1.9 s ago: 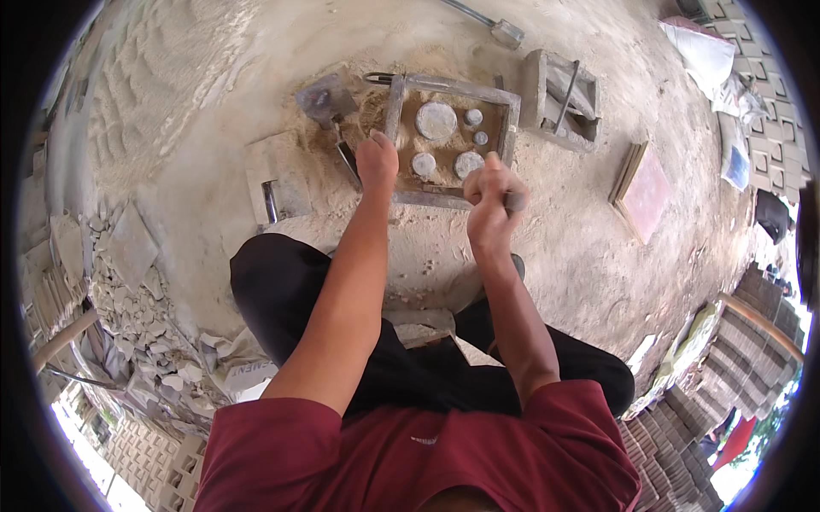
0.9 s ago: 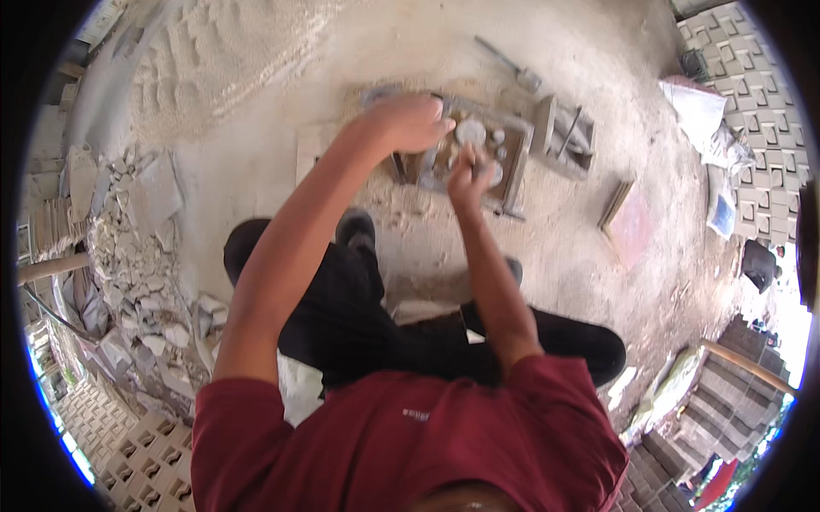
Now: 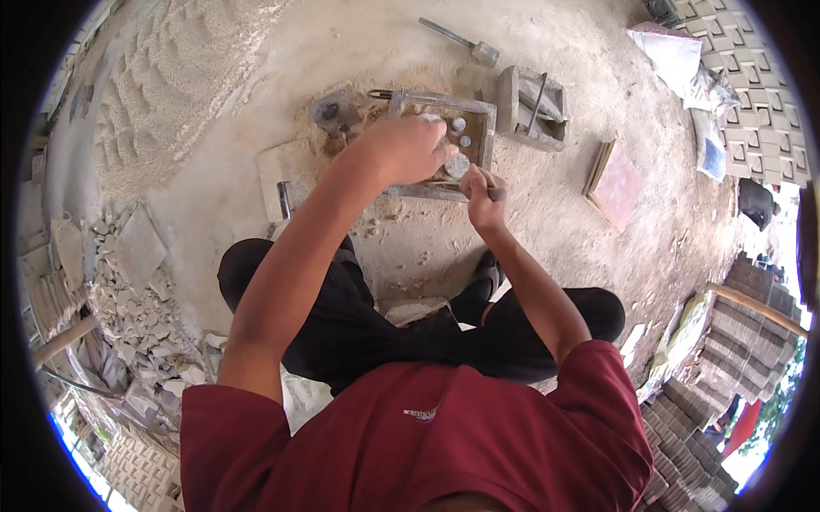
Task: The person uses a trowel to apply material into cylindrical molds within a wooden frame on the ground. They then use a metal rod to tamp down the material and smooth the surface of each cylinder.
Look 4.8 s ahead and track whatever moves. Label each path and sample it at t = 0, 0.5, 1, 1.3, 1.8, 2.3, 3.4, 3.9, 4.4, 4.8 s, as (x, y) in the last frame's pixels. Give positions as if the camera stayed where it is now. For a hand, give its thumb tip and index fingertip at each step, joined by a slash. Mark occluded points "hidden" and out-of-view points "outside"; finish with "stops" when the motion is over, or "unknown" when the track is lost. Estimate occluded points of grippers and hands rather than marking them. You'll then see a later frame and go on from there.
metal tamping rod: (479, 191) (476, 191) (463, 185) (465, 179) (461, 172) (446, 182) (430, 182) (467, 192) (490, 195) (492, 184)
left hand: (447, 153)/(427, 141) (436, 132)/(417, 121) (429, 126)/(411, 114) (446, 119)/(428, 108) (432, 127)/(417, 116) (416, 141)/(402, 134) (425, 131)/(407, 132) (441, 142)/(428, 136) (453, 149)/(436, 140) (447, 150)/(433, 134)
right hand: (475, 164)/(471, 191) (482, 171)/(475, 198) (474, 148)/(472, 184) (489, 147)/(479, 180) (491, 138)/(473, 173) (466, 165)/(460, 193) (449, 170)/(446, 195) (492, 179)/(488, 206) (512, 178)/(508, 206) (523, 163)/(519, 191)

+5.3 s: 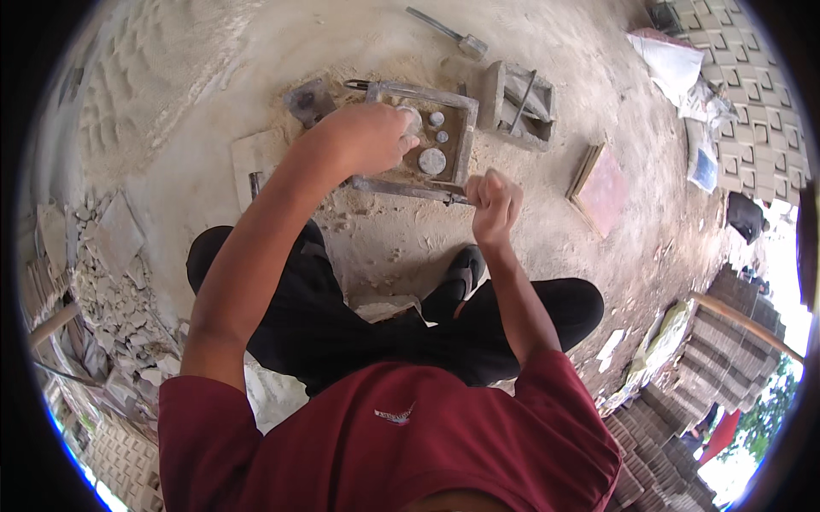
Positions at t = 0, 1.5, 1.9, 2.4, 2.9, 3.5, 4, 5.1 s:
metal tamping rod: (466, 188) (447, 191) (451, 183) (464, 180) (456, 186) (426, 157) hidden (438, 156)
left hand: (417, 142)/(403, 125) (420, 148)/(404, 136) (427, 132)/(412, 121) (420, 130)/(407, 122) (420, 127)/(405, 118) (414, 105)/(399, 97) (406, 81)/(388, 84) (413, 104)/(400, 89)
right hand: (489, 170)/(484, 198) (471, 183)/(463, 206) (472, 177)/(469, 202) (497, 176)/(489, 199) (481, 169)/(465, 191) (455, 132)/(446, 158) (408, 86)/(405, 117) (453, 120)/(437, 151)

